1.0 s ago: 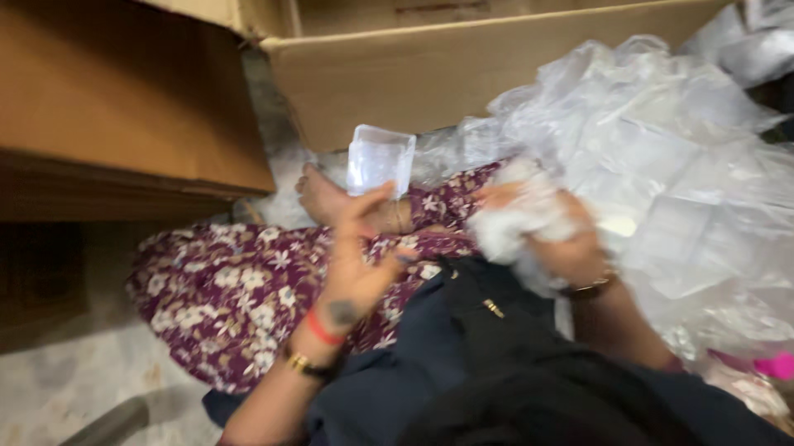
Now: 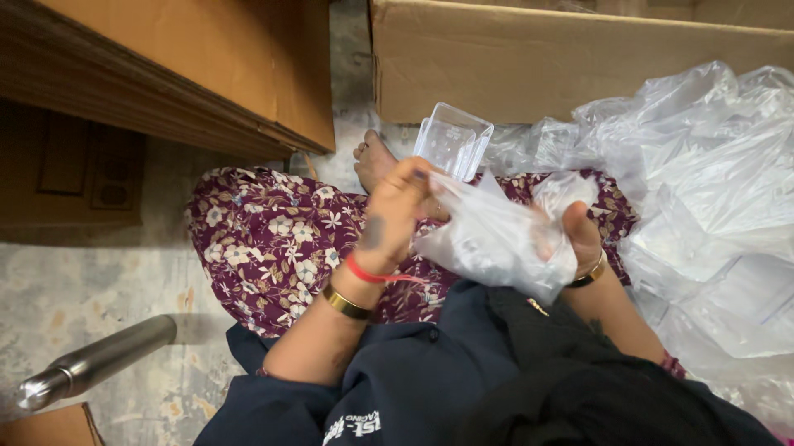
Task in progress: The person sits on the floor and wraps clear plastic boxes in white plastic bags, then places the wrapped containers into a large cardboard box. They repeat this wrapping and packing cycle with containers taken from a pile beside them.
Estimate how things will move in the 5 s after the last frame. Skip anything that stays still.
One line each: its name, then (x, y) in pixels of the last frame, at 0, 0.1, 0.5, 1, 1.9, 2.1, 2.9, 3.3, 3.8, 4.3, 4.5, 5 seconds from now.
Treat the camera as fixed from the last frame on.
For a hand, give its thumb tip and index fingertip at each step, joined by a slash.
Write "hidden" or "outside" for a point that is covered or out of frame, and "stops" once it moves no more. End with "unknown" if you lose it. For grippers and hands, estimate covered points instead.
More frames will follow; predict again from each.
clear plastic box: (453, 142) (453, 142) (445, 144) (456, 147) (437, 148) stops
thin white plastic bag: (496, 235) (482, 228) (499, 187) (502, 169) (451, 209) (456, 214) hidden hidden hidden hidden hidden hidden
thin white plastic bag: hidden hidden hidden hidden hidden hidden (724, 200) (741, 233) (519, 218) (511, 211) (497, 206) (496, 220)
left hand: (425, 163)/(443, 172) (397, 143)/(412, 158) (427, 103)/(426, 97) (432, 106)/(438, 104) (390, 133)/(396, 131) (363, 143)/(387, 138) (385, 157)/(382, 135) (368, 178)/(364, 163) (486, 213)/(474, 177) (506, 265)/(501, 225) (508, 298)/(506, 279) (466, 208)/(454, 197)
right hand: (552, 212)/(524, 220) (544, 216)/(518, 224) (477, 155)/(470, 146) (500, 121)/(499, 109) (495, 185)/(486, 199) (502, 226)/(498, 217) (701, 227)/(754, 194) outside (520, 191)/(507, 186) (518, 164)/(513, 166) (524, 136)/(514, 142) (515, 174)/(508, 178)

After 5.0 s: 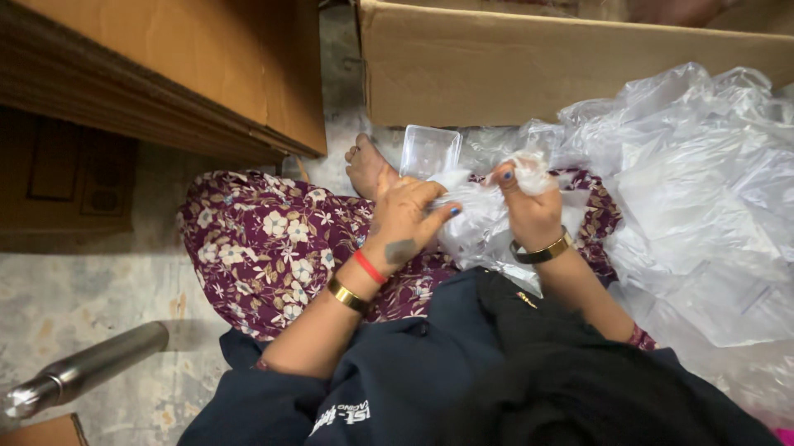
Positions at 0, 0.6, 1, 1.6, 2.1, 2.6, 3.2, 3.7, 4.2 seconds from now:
thin white plastic bag: (486, 221) (472, 224) (492, 218) (486, 227) (472, 208) (461, 216) (456, 189) (447, 198) (438, 204)
left hand: (456, 209)/(444, 198) (412, 178)/(421, 183) (390, 180)/(389, 170) (441, 208)/(441, 209) (446, 180)/(451, 157) (423, 150)/(431, 154) (415, 134)/(412, 128) (414, 135)/(417, 135) (408, 135)/(406, 132)
right hand: (504, 175)/(497, 179) (490, 196)/(489, 181) (584, 174)/(574, 169) (509, 196)/(501, 202) (518, 169)/(500, 185) (472, 202)/(463, 206) (461, 135)/(445, 144) (470, 138)/(463, 127) (472, 125)/(460, 128)

